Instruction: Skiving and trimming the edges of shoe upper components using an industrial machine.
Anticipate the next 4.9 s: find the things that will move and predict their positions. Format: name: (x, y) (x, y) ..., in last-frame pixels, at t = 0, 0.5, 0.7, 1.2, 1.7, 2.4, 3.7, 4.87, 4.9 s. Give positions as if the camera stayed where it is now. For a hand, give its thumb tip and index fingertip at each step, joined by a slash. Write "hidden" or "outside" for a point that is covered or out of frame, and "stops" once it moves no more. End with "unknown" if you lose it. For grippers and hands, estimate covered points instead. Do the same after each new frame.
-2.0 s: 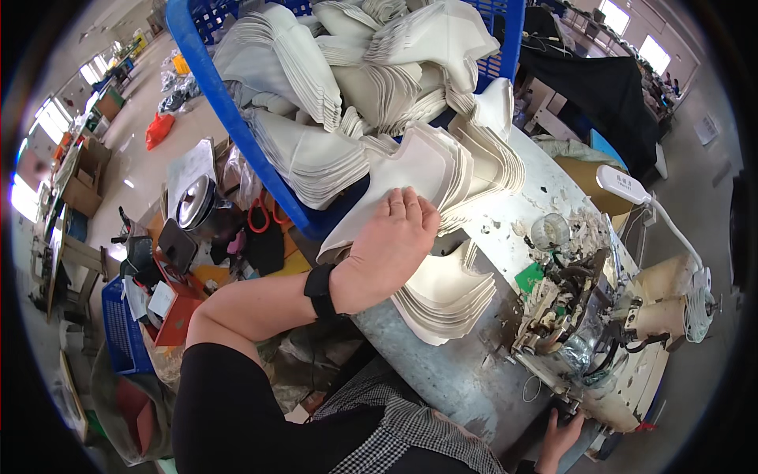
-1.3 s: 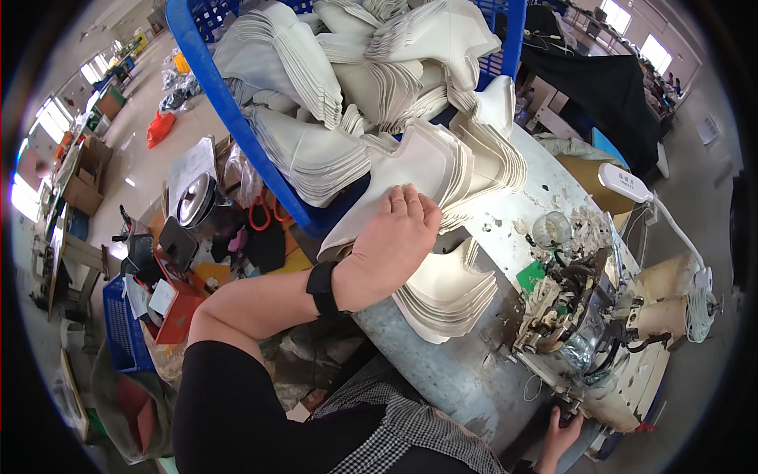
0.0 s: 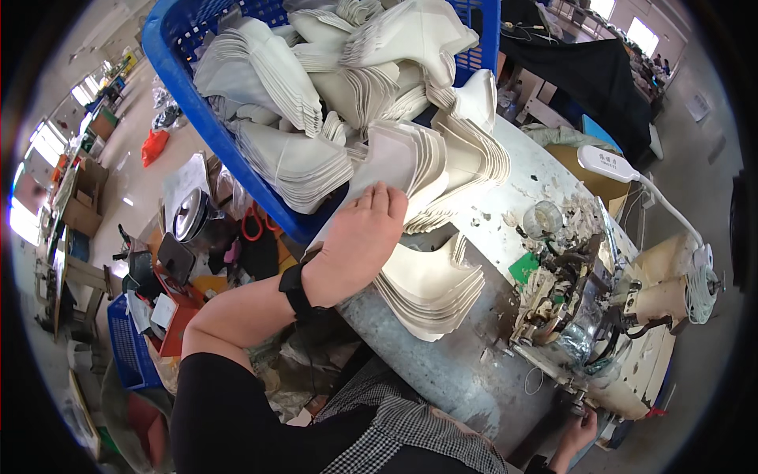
thick stack of white shoe uppers: (393, 166) (380, 178) (385, 175) (371, 192) stops
stack of cream shoe uppers: (429, 287) (429, 287) (429, 287) (450, 275) (448, 283) (443, 284) (431, 274) (422, 269) (422, 269)
round metal adjustment knob: (577, 403) (579, 401) (571, 405) (566, 402) (569, 399) (559, 394) (564, 402) stops
left hand: (378, 220)/(391, 191) (353, 194)/(383, 149) (362, 191)/(385, 147) (420, 315)/(444, 301) (415, 329)/(440, 329) (409, 335)/(447, 310) (409, 329)/(447, 294) (529, 235)/(523, 236) (529, 234)/(524, 236)
right hand: (581, 403)/(583, 403) (573, 405)/(581, 401) (570, 403)/(583, 402) (552, 400)/(575, 397) (562, 407)/(571, 410) (548, 400)/(562, 398) (561, 406)/(572, 404) (575, 404)/(570, 399) (575, 404)/(567, 398)

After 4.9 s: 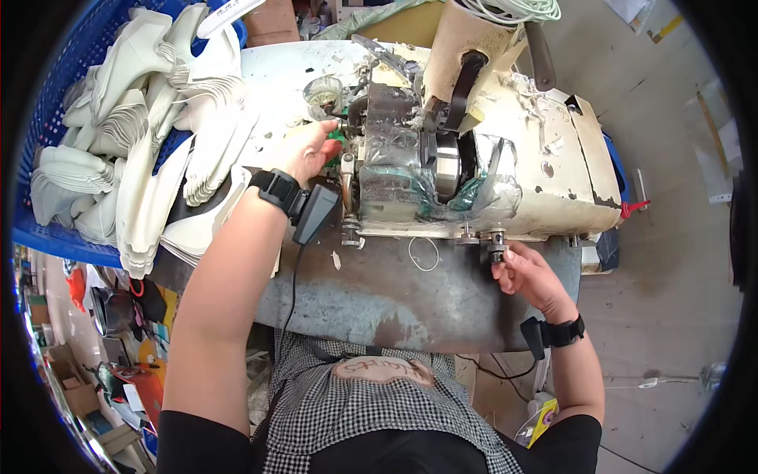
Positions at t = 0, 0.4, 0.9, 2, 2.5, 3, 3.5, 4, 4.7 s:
left hand: (332, 120)/(331, 125) (338, 123)/(337, 124) (342, 123)/(342, 125) (348, 121)/(347, 128) (340, 116)/(340, 135) (335, 124)/(338, 131) (333, 125)/(336, 131) (329, 125)/(332, 131) (324, 124)/(328, 130)
right hand: (506, 252)/(496, 250) (471, 261)/(494, 240) (474, 262)/(503, 244) (474, 262)/(505, 238) (475, 263)/(505, 240) (476, 262)/(500, 240) (507, 255)/(515, 243) (490, 250)/(504, 245) (491, 262)/(506, 252)

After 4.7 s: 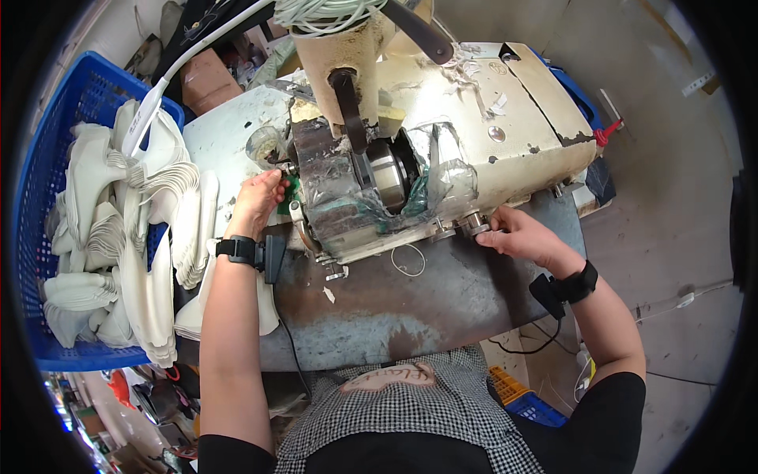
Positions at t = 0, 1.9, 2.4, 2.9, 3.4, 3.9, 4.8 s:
small metal adjustment screw: (285, 172) (289, 170) (292, 169) (301, 164) (301, 164) hidden hidden
left hand: (278, 171)/(284, 174) (281, 170)/(288, 176) (286, 167)/(291, 177) (294, 163)/(297, 169) (299, 164)/(299, 164) (277, 220)/(268, 194) (246, 152)/(254, 155)
right hand: (479, 244)/(491, 227) (485, 245)/(492, 227) (469, 245)/(490, 227) (464, 248)/(474, 238) (475, 247)/(492, 222) (507, 235)/(516, 210) (440, 90)/(449, 83)

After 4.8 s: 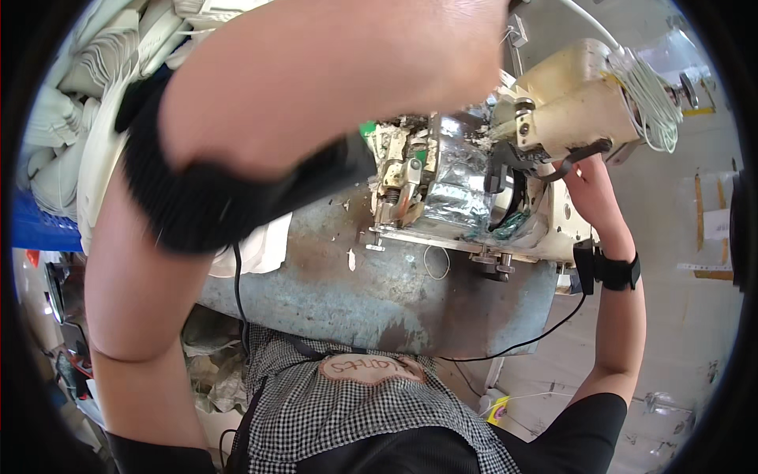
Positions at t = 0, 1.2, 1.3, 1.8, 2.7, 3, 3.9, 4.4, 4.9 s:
left hand: (480, 97)/(460, 99) (188, 370)/(177, 342) (200, 358)/(188, 334) (211, 335)/(200, 320) (210, 317)/(203, 306) (207, 316)/(202, 306) (224, 259)/(217, 270) (250, 333)/(268, 321) unknown

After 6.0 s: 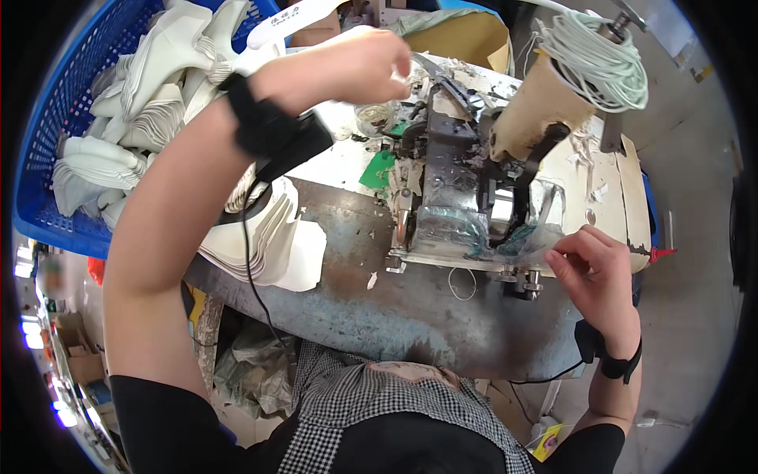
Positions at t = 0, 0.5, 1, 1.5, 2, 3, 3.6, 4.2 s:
left hand: (400, 95)/(397, 74) (397, 112)/(405, 100) (448, 208)/(459, 193) (469, 205)/(483, 193) (468, 206)/(485, 192) (472, 214)/(487, 191) (298, 300)/(294, 281) (272, 279)/(260, 253)
right hand: (551, 259)/(562, 257) (571, 236)/(581, 241) (553, 183)/(552, 168) (502, 120)/(493, 108) (473, 109)/(497, 111) (470, 103)/(501, 104) (540, 114)/(546, 113) (333, 297)/(347, 275)

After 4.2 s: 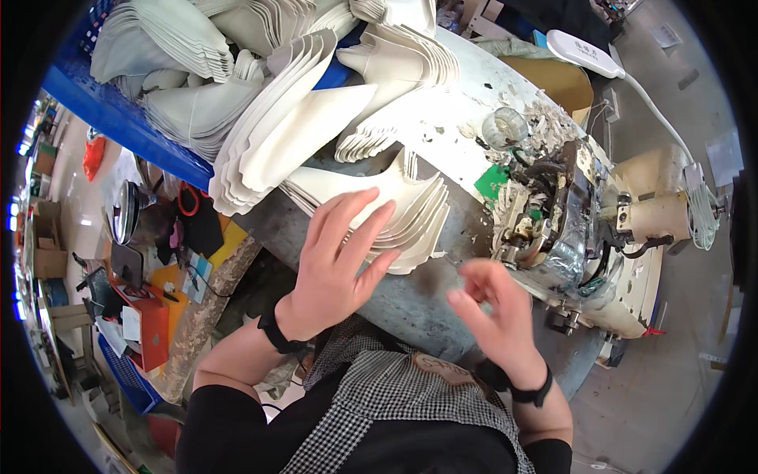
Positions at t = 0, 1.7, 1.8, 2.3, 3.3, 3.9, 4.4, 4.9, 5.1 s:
thick stack of white shoe uppers: (284, 124) (284, 124) (284, 124) (309, 106) (489, 232) (509, 362) (499, 363) (497, 353) (501, 353)
left hand: (386, 256)/(395, 225) (321, 217)/(324, 199) (298, 201)/(299, 182) (280, 177)/(292, 152) (411, 410)/(434, 389) (514, 302)/(504, 278) (508, 286)/(502, 288) (486, 299)/(503, 275) (477, 306)/(502, 271)
right hand: (452, 294)/(468, 274) (418, 274)/(457, 233) (413, 284)/(438, 253) (381, 260)/(392, 231) (522, 262)/(508, 219) (549, 336)/(513, 318) (503, 371)/(515, 341) (509, 348)/(502, 333) (518, 345)/(499, 333)

